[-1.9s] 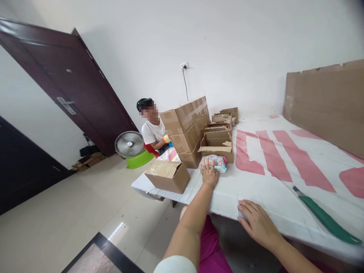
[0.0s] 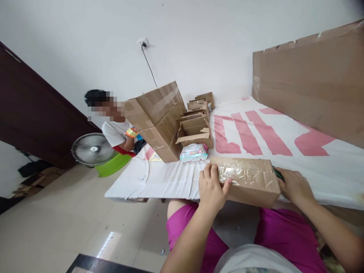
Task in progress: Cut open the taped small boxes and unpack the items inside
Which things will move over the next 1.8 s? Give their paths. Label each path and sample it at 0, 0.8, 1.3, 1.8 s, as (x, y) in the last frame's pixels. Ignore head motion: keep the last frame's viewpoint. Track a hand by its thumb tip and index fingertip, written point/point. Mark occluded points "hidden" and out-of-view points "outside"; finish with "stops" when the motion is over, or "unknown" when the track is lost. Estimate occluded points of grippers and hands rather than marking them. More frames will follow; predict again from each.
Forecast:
green utility knife: (279, 174) (241, 168) (291, 174) (304, 177)
left hand: (227, 178)/(217, 166) (228, 178)/(219, 174) (228, 180)/(218, 169) (227, 178)/(212, 161)
right hand: (278, 176)/(275, 168) (246, 170)/(240, 168) (293, 175)/(281, 170) (306, 172)/(300, 171)

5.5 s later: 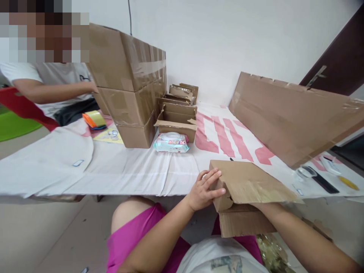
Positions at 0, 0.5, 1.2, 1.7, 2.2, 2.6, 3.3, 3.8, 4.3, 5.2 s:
small taped cardboard box: (242, 193) (229, 176) (205, 162) stops
green utility knife: (231, 159) (231, 159) (231, 159) (231, 159) (241, 169) (243, 169) (218, 180) (213, 176) (216, 179) (229, 173)
green and white carton: hidden (241, 179) (227, 186) (226, 183) (232, 183) stops
left hand: (216, 191)/(227, 191) (214, 186)/(205, 160) (184, 158)/(180, 154) (183, 158)/(183, 157) (184, 159)/(183, 156) (185, 159)/(184, 154) (187, 161)/(189, 157) (187, 161)/(189, 161) (188, 161)/(189, 160) (191, 164)/(190, 153)

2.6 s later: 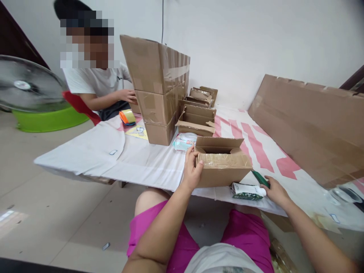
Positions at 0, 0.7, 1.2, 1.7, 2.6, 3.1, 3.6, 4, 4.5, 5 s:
green utility knife: (261, 179) (239, 187) (234, 182) (236, 185) (249, 182) (242, 182) (244, 181) (251, 157) (248, 161) (263, 159)
left hand: (202, 160)/(202, 155) (205, 162)/(207, 158) (205, 163)/(206, 162) (205, 163)/(206, 161) (208, 166)/(207, 155) (207, 165)/(207, 157) (207, 165)/(207, 159) (205, 164)/(205, 152) (205, 164)/(205, 153) (204, 164)/(197, 149)
right hand: (261, 182)/(262, 176) (246, 196)/(238, 181) (241, 192)/(234, 176) (241, 194)/(234, 178) (251, 192)/(248, 175) (246, 191)/(241, 175) (246, 188)/(245, 173) (257, 155)/(250, 151) (248, 153)/(241, 153) (263, 153)/(256, 154)

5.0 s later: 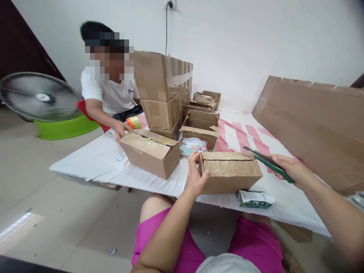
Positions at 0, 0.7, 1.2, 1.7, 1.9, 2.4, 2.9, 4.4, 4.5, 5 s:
small taped cardboard box: (230, 172) (229, 170) (229, 170) (229, 170) (229, 170) (228, 165) (207, 161) (208, 136) stops
green utility knife: (270, 165) (273, 189) stops
green and white carton: (255, 199) (255, 199) (255, 203) (255, 155) (251, 150) (252, 188) (244, 192) (242, 192) (244, 194) (213, 165)
left hand: (208, 170)/(201, 155) (210, 167)/(202, 155) (247, 213)/(247, 190) (246, 163)/(238, 139) (242, 156)/(237, 138) (216, 175)/(230, 162) (194, 166)/(207, 155) (223, 155)/(226, 142) (240, 183)/(244, 166) (207, 170)/(213, 158)
right hand: (269, 158)/(262, 158) (272, 183)/(267, 177) (256, 206)/(256, 191) (254, 164)/(260, 146) (249, 159)/(255, 141) (255, 194)/(257, 182) (246, 196)/(247, 188) (245, 195)/(246, 187) (246, 195)/(246, 187) (252, 192)/(250, 187)

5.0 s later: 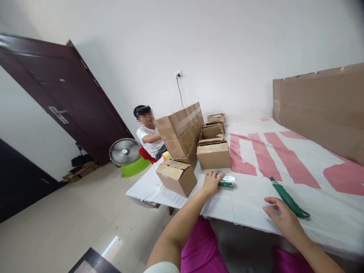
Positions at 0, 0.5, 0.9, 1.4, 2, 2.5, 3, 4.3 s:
green utility knife: (289, 199) (289, 199) (289, 199) (289, 199) (289, 199) (289, 199) (289, 199) (254, 176)
green and white carton: (225, 181) (216, 174) (217, 169) (213, 169) stops
small taped cardboard box: (176, 177) (176, 177) (176, 177) (178, 177) (206, 198) (256, 193) (254, 193) (249, 189)
left hand: (220, 186)/(224, 175) (216, 178)/(218, 169) (219, 176)/(218, 165) (163, 163)/(157, 160) (185, 186)/(181, 179) (229, 190)/(227, 180) (229, 189)/(227, 185) (227, 192)/(226, 181)
right hand: (265, 206)/(266, 201) (261, 209)/(261, 207) (260, 210)/(261, 210) (260, 211)/(260, 212) (261, 208)/(261, 206) (286, 208)/(281, 200) (285, 208)/(282, 199) (267, 172)/(266, 171)

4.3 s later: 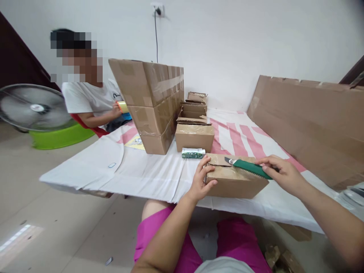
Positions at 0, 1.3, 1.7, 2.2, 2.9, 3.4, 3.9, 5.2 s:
green utility knife: (249, 168) (286, 177) (278, 196) (278, 196) (278, 196) (275, 193) (273, 190) (256, 171)
left hand: (216, 182)/(215, 170) (216, 182)/(215, 169) (216, 182)/(215, 169) (216, 183)/(214, 170) (217, 183)/(215, 170) (214, 183)/(213, 170) (223, 168)/(224, 156) (235, 160)/(239, 160)
right hand: (263, 164)/(258, 163) (300, 175)/(299, 185) (279, 183)/(279, 182) (235, 168)/(235, 164) (254, 158)/(253, 160) (257, 174)/(250, 172) (272, 190)/(269, 184) (259, 177)/(253, 167)

